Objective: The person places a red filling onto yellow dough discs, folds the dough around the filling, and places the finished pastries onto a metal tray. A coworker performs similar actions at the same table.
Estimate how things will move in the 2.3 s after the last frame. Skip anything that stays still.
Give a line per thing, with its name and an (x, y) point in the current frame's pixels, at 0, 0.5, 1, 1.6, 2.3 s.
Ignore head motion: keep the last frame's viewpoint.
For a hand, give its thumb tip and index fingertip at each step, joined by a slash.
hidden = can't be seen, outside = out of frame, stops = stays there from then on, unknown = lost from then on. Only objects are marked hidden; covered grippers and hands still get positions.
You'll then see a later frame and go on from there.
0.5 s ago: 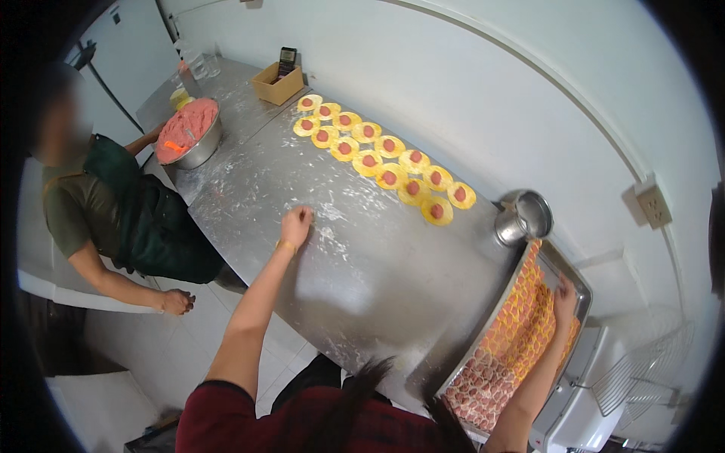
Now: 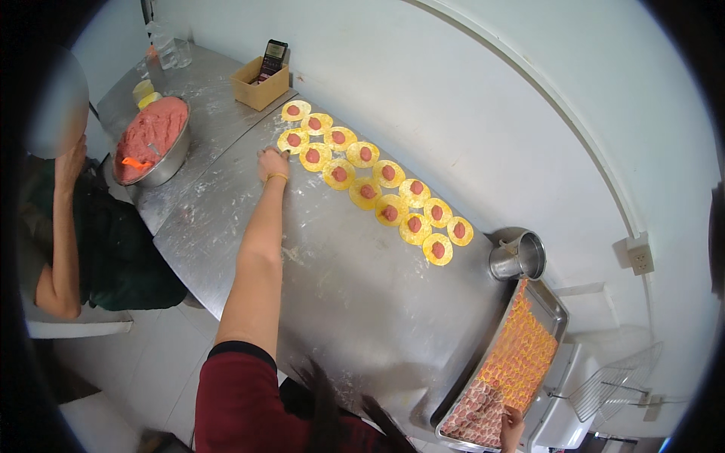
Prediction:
yellow dough disc with red filling: (293, 140) (287, 162) (427, 373) (447, 399) (460, 410)
left hand: (284, 153)/(276, 153) (274, 160)/(284, 156) (403, 352)/(413, 348) (418, 381)/(422, 372) (426, 393)/(429, 389)
right hand: (503, 415)/(506, 407) (473, 400)/(474, 392) (431, 366)/(427, 359) (431, 387)/(434, 379) (440, 398)/(448, 384)

